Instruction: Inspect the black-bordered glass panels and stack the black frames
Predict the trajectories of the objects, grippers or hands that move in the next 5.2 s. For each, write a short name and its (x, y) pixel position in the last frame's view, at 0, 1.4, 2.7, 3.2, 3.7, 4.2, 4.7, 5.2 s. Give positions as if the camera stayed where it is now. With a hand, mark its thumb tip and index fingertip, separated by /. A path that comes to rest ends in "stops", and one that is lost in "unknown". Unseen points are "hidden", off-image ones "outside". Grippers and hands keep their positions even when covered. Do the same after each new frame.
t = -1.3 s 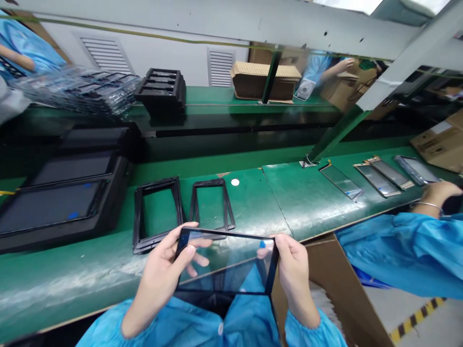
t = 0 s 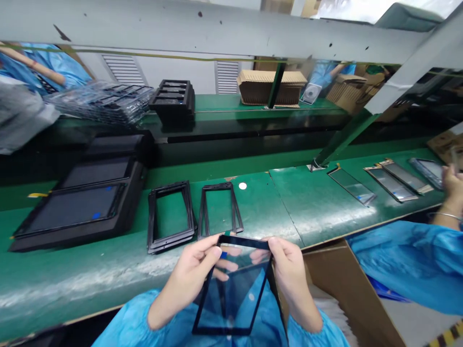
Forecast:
black-bordered glass panel: (233, 286) (241, 232) (90, 171) stops
black-bordered glass panel: hidden hidden (309, 209) (304, 231) (250, 259) (245, 263) stops
black plastic frame: (219, 208) (219, 208) (214, 215) (218, 206) (230, 241) (230, 243) (238, 258) (244, 259)
left hand: (226, 244)/(232, 241) (190, 247)/(197, 218) (208, 192)/(205, 185) (206, 183)/(206, 177) (212, 227)/(213, 209) (208, 230)/(208, 212) (213, 236)/(215, 217) (214, 235)/(215, 216)
right hand: (266, 236)/(255, 247) (271, 230)/(273, 222) (300, 218)/(303, 212) (321, 255)/(323, 243) (262, 255)/(269, 232) (256, 256)/(262, 234) (260, 255)/(268, 232) (259, 256)/(268, 233)

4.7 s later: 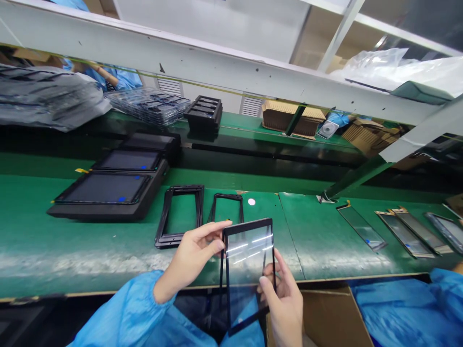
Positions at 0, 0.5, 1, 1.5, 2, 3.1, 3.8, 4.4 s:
black-bordered glass panel: (250, 273) (248, 272) (246, 270) (242, 286) (243, 291) (237, 272) (239, 288) (237, 285)
black plastic frame: (245, 268) (247, 272) (246, 270) (242, 286) (243, 291) (237, 272) (239, 288) (236, 285)
left hand: (227, 240)/(230, 224) (228, 240)/(229, 223) (226, 238)/(227, 220) (228, 251)/(231, 236) (227, 258)/(236, 241) (211, 239)/(210, 228) (235, 258)/(247, 259) (237, 249)/(238, 247)
right hand: (264, 272)/(274, 252) (262, 274)/(273, 253) (260, 272)/(272, 251) (278, 255)/(276, 238) (271, 255)/(267, 253) (283, 259)/(276, 253) (274, 266)/(268, 262) (281, 254)/(264, 257)

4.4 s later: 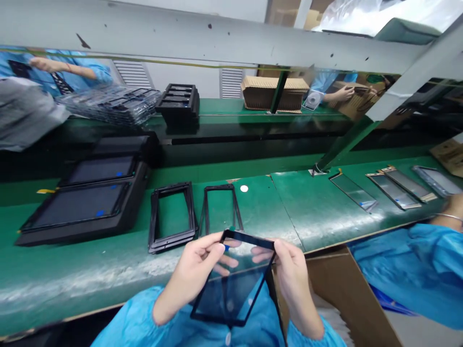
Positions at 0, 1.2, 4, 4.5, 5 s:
black-bordered glass panel: (234, 278) (245, 264) (81, 214) hidden hidden
black plastic frame: (234, 278) (245, 264) (81, 214) hidden hidden
black foam sheet: hidden hidden hidden (21, 221) (61, 192)
left hand: (229, 242)/(232, 238) (219, 244)/(218, 230) unknown
right hand: (275, 237)/(260, 243) (295, 245)/(282, 233) unknown

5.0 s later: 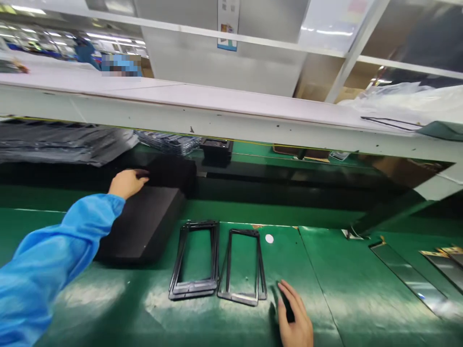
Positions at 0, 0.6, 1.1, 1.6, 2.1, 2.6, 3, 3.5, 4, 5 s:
black-bordered glass panel: (409, 278) (415, 276) (382, 336) outside outside outside outside outside outside outside
black plastic frame: (243, 266) (237, 260) (240, 258) (256, 300) (267, 341) (272, 342) outside outside outside outside
left hand: (170, 183)/(168, 181) (241, 233)/(240, 225) (242, 229)/(239, 224) (249, 271)/(249, 250) (250, 305)/(253, 279) (254, 311)/(255, 284) (260, 323)/(260, 290) (259, 321)/(257, 285) (258, 313)/(254, 281) (256, 339)/(256, 308)
right hand: (282, 301)/(279, 289) (381, 262)/(394, 258) outside/(357, 320) unknown

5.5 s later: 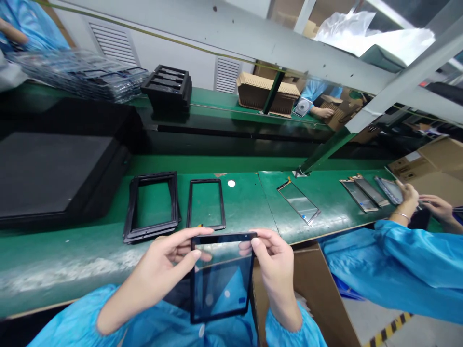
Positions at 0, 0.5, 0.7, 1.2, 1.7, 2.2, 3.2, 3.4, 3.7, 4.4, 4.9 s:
black-bordered glass panel: (223, 277) (217, 288) (217, 286) (221, 274) (227, 257) (221, 256) (201, 274) (210, 274) (212, 280) (221, 279) (222, 261)
black plastic frame: (223, 277) (217, 288) (217, 286) (221, 274) (227, 257) (221, 256) (201, 274) (210, 274) (212, 280) (221, 279) (222, 261)
left hand: (204, 250)/(209, 231) (202, 257)/(208, 238) (201, 254)/(206, 236) (206, 250)/(218, 242) (190, 240)/(197, 232) (188, 236)/(190, 231) (222, 250)/(235, 243) (213, 239)/(226, 234) (208, 241)/(214, 235) (215, 262)/(226, 236) (196, 237)/(196, 217)
right hand: (251, 235)/(248, 236) (247, 230)/(245, 240) (247, 232)/(244, 237) (251, 239)/(241, 233) (272, 230)/(264, 240) (271, 232)/(262, 240) (241, 249)/(234, 239) (256, 236)/(241, 236) (256, 234)/(241, 240) (241, 244)/(234, 240) (260, 240)/(258, 236)

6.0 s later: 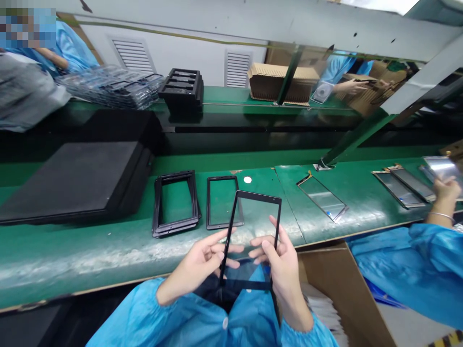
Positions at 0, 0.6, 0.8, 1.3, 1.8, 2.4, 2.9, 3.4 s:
black-bordered glass panel: (251, 239) (254, 240) (255, 241) (255, 241) (245, 254) (257, 234) (258, 248) (249, 255)
black plastic frame: (251, 239) (254, 240) (255, 241) (255, 241) (245, 254) (257, 234) (258, 248) (249, 255)
left hand: (229, 248)/(234, 227) (236, 271)/(238, 227) (237, 277)/(239, 227) (238, 276)/(239, 227) (233, 242)/(233, 209) (220, 236)/(227, 230) (214, 236)/(225, 237) (233, 237)/(242, 230)
right hand: (263, 237)/(271, 218) (264, 236)/(273, 219) (264, 236)/(274, 219) (266, 237)/(276, 219) (258, 245)/(267, 224) (261, 245)/(265, 231) (262, 257)/(263, 244) (247, 264)/(248, 253)

